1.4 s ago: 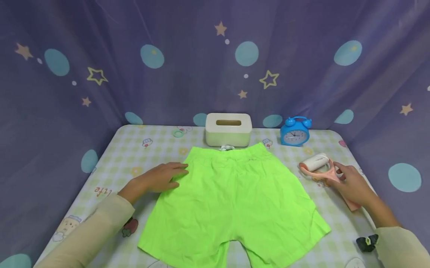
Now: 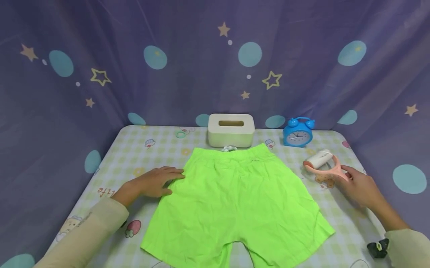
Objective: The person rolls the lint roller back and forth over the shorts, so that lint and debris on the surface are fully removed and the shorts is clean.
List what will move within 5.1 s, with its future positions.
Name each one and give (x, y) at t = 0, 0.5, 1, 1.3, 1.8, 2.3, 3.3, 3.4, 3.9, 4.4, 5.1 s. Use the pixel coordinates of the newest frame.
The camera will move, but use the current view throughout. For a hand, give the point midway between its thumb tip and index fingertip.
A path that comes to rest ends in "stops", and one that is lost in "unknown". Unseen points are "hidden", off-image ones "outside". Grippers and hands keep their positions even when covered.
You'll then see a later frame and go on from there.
pink lint roller with white roll: (333, 170) (317, 154) (280, 150) (259, 154) (229, 153) (208, 158) (212, 159) (213, 159) (232, 160) (249, 159) (265, 157)
right hand: (332, 171) (315, 155) (277, 149) (256, 152) (225, 152) (206, 155) (208, 156) (210, 156) (229, 156) (246, 156) (262, 153)

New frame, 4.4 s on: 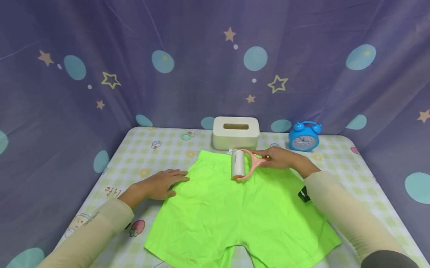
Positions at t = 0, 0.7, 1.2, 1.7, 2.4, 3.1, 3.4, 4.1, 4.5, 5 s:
pink lint roller with white roll: (253, 162) (269, 161) (290, 162) (309, 166) (314, 168) (301, 170) (299, 169) (292, 169) (292, 168) (297, 169)
right hand: (250, 159) (266, 157) (287, 158) (304, 162) (309, 164) (295, 166) (295, 165) (284, 163) (286, 163) (292, 164)

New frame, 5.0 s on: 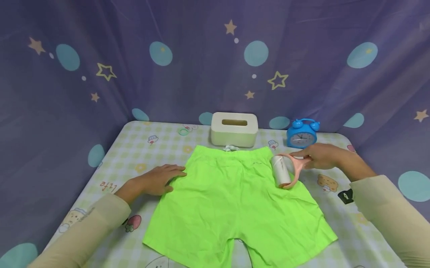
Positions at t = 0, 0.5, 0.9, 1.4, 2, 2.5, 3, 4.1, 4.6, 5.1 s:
pink lint roller with white roll: (296, 166) (292, 166) (288, 166) (283, 168) (261, 172) (241, 176) (222, 179) (199, 181) (195, 182) (194, 182)
right hand: (290, 162) (287, 162) (283, 162) (277, 163) (257, 167) (236, 172) (219, 175) (195, 178) (192, 178) (190, 178)

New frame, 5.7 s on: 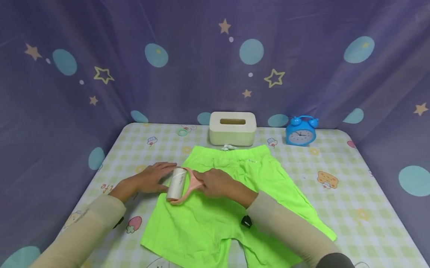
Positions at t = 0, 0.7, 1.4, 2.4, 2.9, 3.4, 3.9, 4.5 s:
pink lint roller with white roll: (191, 184) (204, 186) (231, 188) (279, 195) (305, 199) (320, 201) (325, 202) (311, 202)
right hand: (188, 180) (201, 182) (228, 185) (275, 190) (300, 195) (315, 198) (320, 198) (303, 198)

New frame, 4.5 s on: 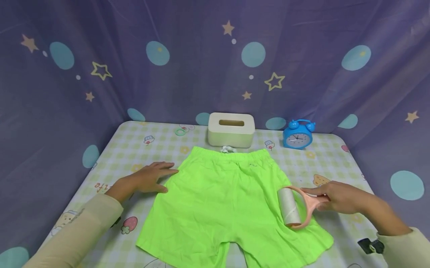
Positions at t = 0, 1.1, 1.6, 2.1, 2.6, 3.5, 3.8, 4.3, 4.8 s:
pink lint roller with white roll: (308, 204) (276, 207) (255, 210) (226, 214) (197, 217) (160, 224) (160, 225) (177, 226) (202, 230)
right hand: (301, 200) (269, 202) (250, 206) (222, 209) (193, 212) (158, 219) (158, 220) (173, 220) (198, 225)

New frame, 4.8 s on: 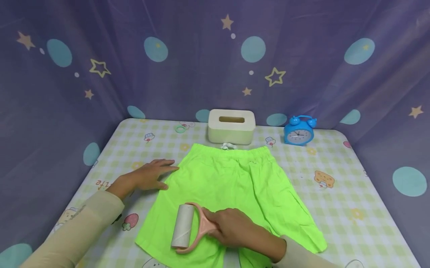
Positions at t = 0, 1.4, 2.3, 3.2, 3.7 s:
pink lint roller with white roll: (202, 227) (287, 227) (346, 229) (333, 179) (325, 174)
right hand: (198, 222) (280, 222) (341, 225) (333, 178) (327, 174)

